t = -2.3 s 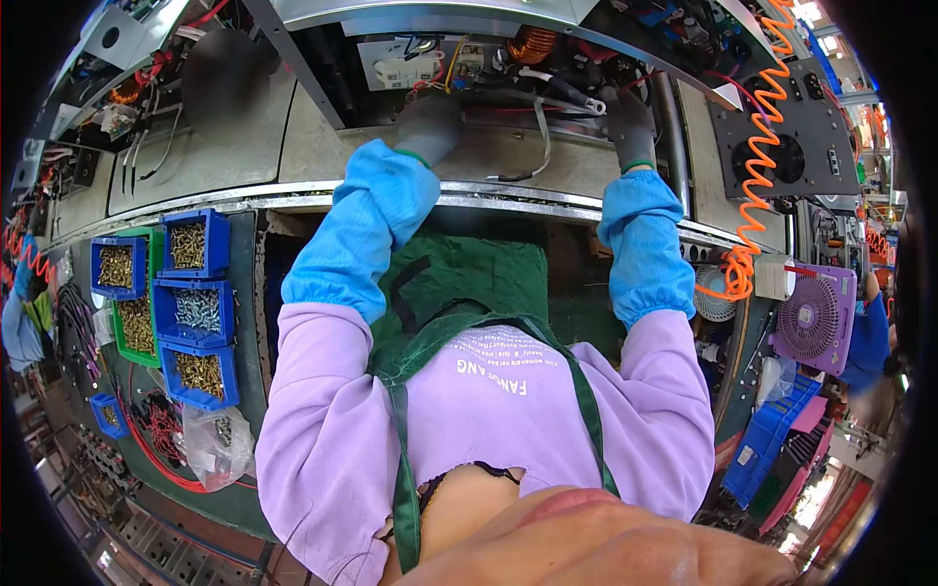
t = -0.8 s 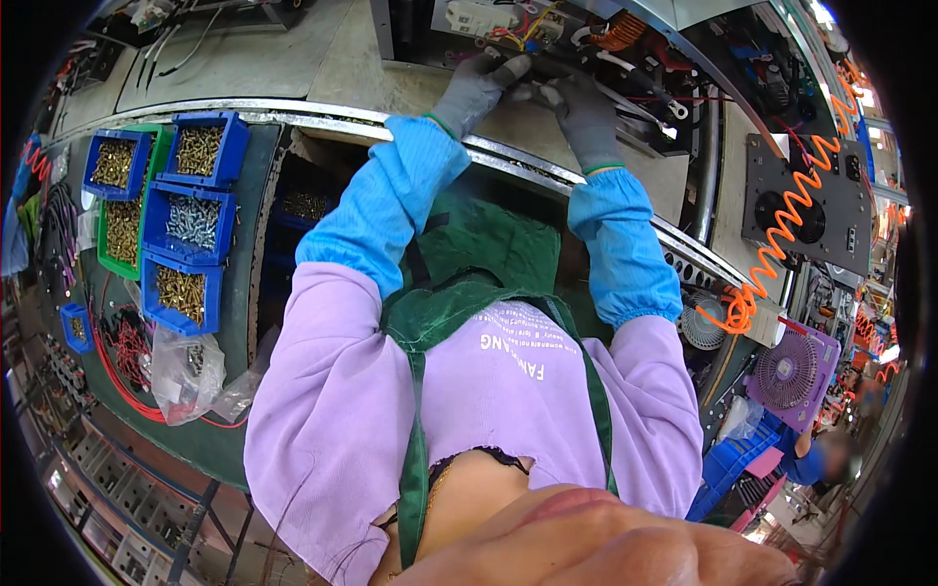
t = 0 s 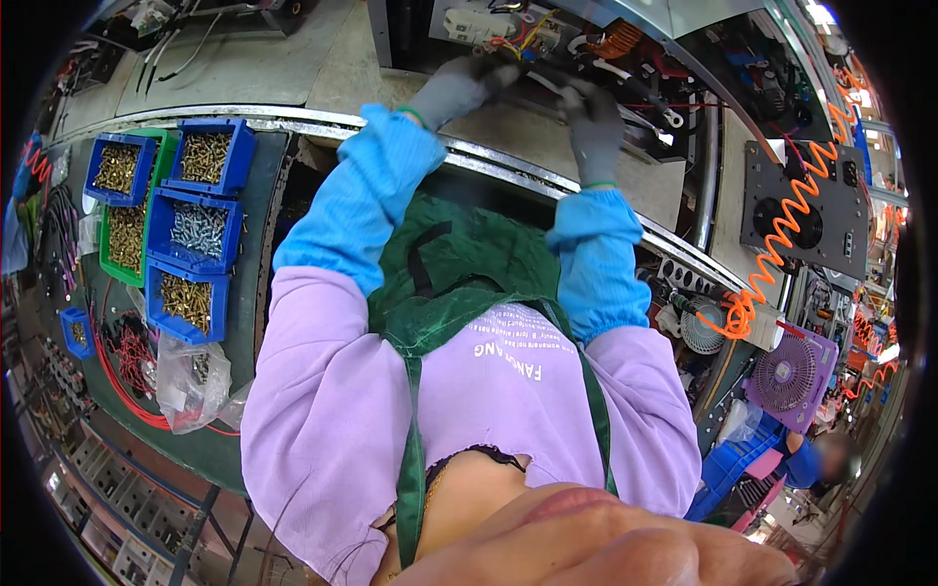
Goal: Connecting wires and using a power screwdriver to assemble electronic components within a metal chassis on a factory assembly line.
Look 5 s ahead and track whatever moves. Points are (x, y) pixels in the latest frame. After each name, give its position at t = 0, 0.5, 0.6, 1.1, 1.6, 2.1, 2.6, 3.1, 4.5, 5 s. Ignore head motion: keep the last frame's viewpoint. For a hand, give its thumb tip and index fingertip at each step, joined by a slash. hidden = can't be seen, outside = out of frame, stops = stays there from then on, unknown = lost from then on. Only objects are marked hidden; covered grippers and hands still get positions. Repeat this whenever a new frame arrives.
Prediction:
white-sleeved cable: (545, 82) (603, 94) (575, 117) (553, 107) (549, 85) (550, 44) (532, 76) (544, 59) (556, 97) (556, 97)
left hand: (512, 77)/(502, 74) (601, 113)/(606, 79) (577, 148)/(590, 122) (528, 78)/(531, 49) (521, 50)/(505, 52) (521, 27)/(513, 16) (530, 80)/(533, 52) (518, 46)/(498, 46) (166, 314)/(162, 308) (116, 200)/(114, 190)
right hand: (567, 92)/(575, 84) (615, 65)/(613, 53) (581, 64)/(579, 43) (544, 58)/(553, 49) (548, 25)/(565, 34) (546, 44)/(579, 16) (552, 63)/(554, 35) (573, 51)/(573, 34) (549, 145)/(555, 144) (552, 150)/(559, 149)

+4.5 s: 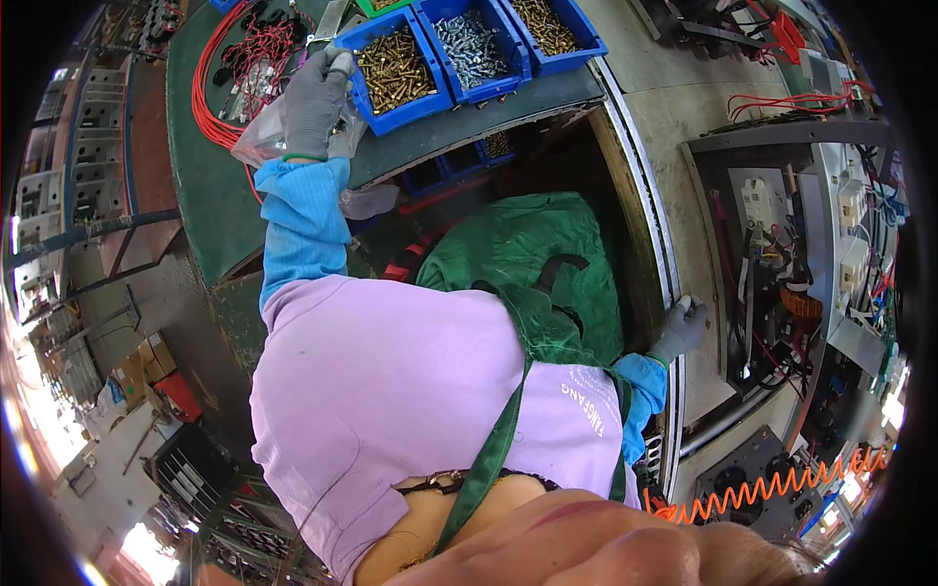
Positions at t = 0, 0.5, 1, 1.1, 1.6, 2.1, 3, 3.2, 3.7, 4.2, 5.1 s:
short purple wire with ring terminals: hidden hidden hidden hidden hidden hidden (316, 51) outside (706, 256) (706, 293) (697, 252)
left hand: (349, 61)/(347, 53) outside outside outside outside outside (314, 55)/(312, 48) outside (698, 254)/(695, 251) (692, 204)/(711, 186) (696, 258)/(700, 256)
right hand: (687, 297)/(689, 300) (685, 302)/(688, 305) (682, 301)/(685, 306) (681, 299)/(685, 303) (683, 303)/(686, 307) (686, 303)/(688, 306) (681, 302)/(684, 298) (669, 297)/(673, 295) (682, 266)/(679, 260) (688, 294)/(685, 289) (707, 293)/(701, 279)

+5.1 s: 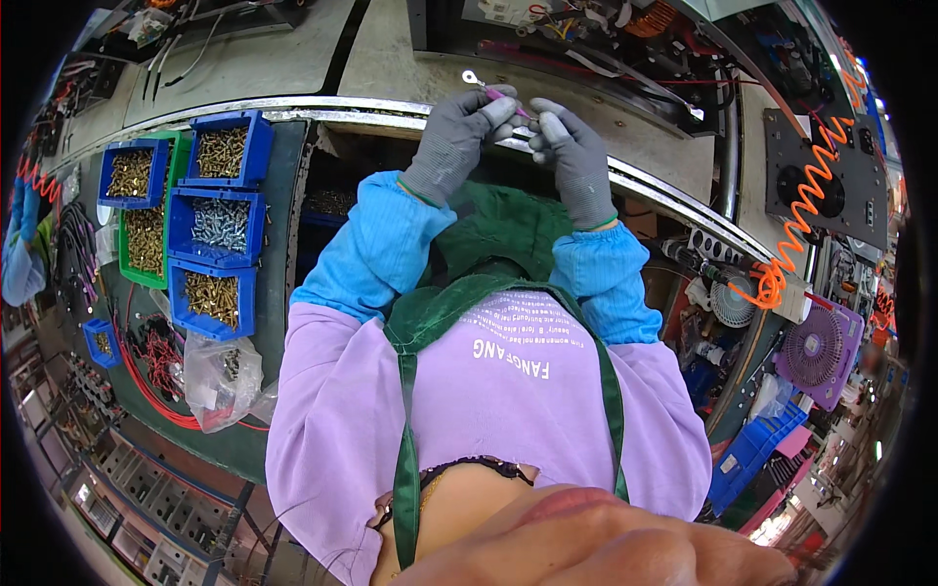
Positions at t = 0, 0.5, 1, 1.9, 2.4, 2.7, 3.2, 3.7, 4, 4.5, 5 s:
short purple wire with ring terminals: (501, 100) (497, 120) (495, 139) (498, 123) (494, 92) hidden hidden hidden (506, 60) (495, 74) (503, 98)
thin red wire: hidden hidden hidden hidden (569, 29) (572, 33) (574, 30) (544, 13) (550, 11) (546, 31) (547, 30)
brass screw: hidden hidden (486, 127) (497, 111) (507, 62) (565, 37) (567, 38) (520, 36) (521, 39) (502, 42) (518, 51)
left hand: (505, 105)/(511, 96) (468, 102)/(487, 109) (482, 130)/(485, 133) (494, 121)/(488, 109) (511, 74)/(509, 66) (562, 48)/(554, 34) (563, 50)/(555, 30) (520, 45)/(509, 29) (517, 52)/(510, 41) (498, 48)/(504, 51) (514, 59)/(520, 61)
right hand: (551, 114)/(536, 107) (528, 121)/(516, 121) (513, 132)/(508, 132) (505, 115)/(506, 100) (585, 50)/(575, 43) (593, 55)/(585, 46) (572, 48)/(564, 45) (564, 62)/(557, 65) (545, 34)/(530, 33) (531, 47)/(523, 45) (529, 37)/(519, 35)

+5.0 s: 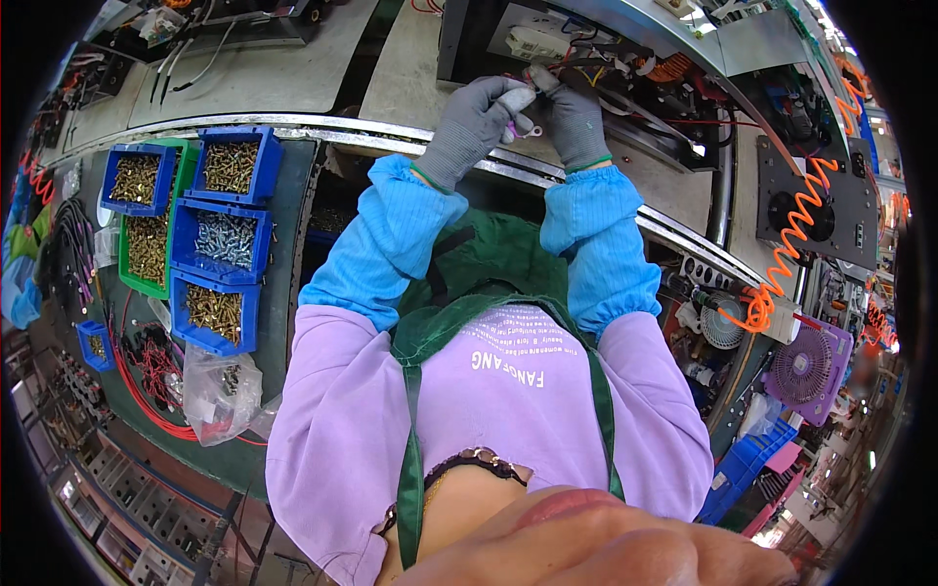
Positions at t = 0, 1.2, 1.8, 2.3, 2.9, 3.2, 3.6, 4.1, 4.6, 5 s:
short purple wire with ring terminals: (511, 130) (501, 115) (479, 111) (485, 121) (487, 117) (485, 113) (488, 117) (497, 111) (498, 109) hidden
thin red wire: (557, 64) (547, 60) (533, 50) (538, 53) (536, 56) (532, 57) (536, 59) (538, 50) stops
long red lead wire: hidden (644, 118) (634, 116) (612, 115) (520, 113) (518, 118) (524, 130) (600, 127) (624, 120) hidden
brass screw: (529, 85) (508, 81) (490, 69) (497, 80) (497, 85) (494, 85) (500, 87) (498, 73) (500, 70) hidden
left hand: (525, 93)/(530, 95) (509, 100)/(512, 98) (484, 79)/(485, 82) (491, 89)/(494, 94) (493, 96)/(492, 91) (494, 95)/(494, 91) (499, 95)/(499, 91) (500, 77)/(499, 74) (498, 76)/(499, 73) (515, 76)/(503, 62)
right hand: (540, 71)/(529, 67) (512, 92)/(514, 85) (541, 103)/(540, 86) (510, 93)/(510, 81) (518, 99)/(514, 98) (514, 104)/(522, 81) (522, 98)/(529, 84) (518, 100)/(525, 76) (536, 97)/(543, 84) (526, 101)/(530, 91)

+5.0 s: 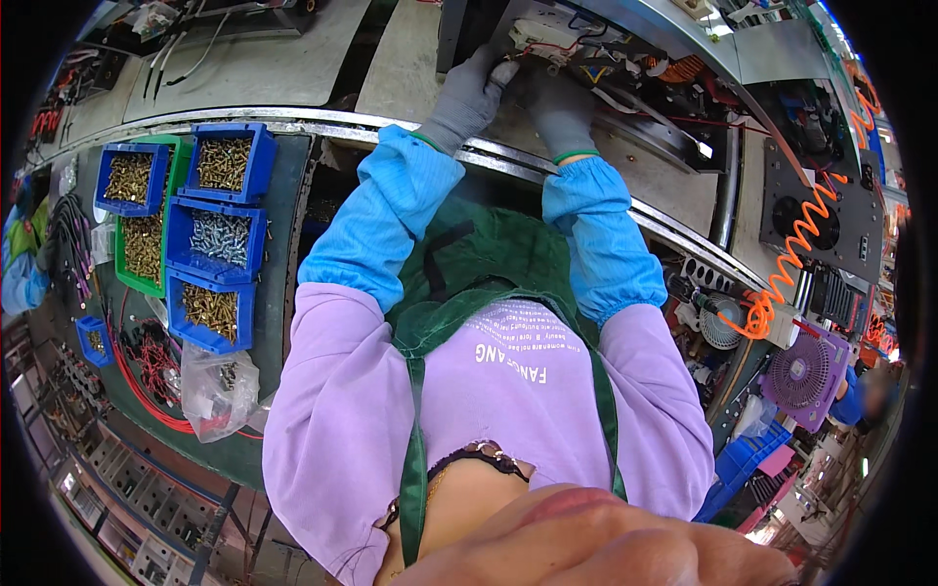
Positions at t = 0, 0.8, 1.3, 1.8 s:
pink-sleeved black cable: (528, 67) (547, 71) hidden hidden
left hand: (521, 69)/(509, 54) (536, 63)/(543, 61) (546, 69)/(550, 63) (550, 73)/(551, 62)
right hand: (531, 94)/(536, 84) (556, 92)/(559, 74) (558, 69)/(568, 63) (558, 65)/(571, 64)

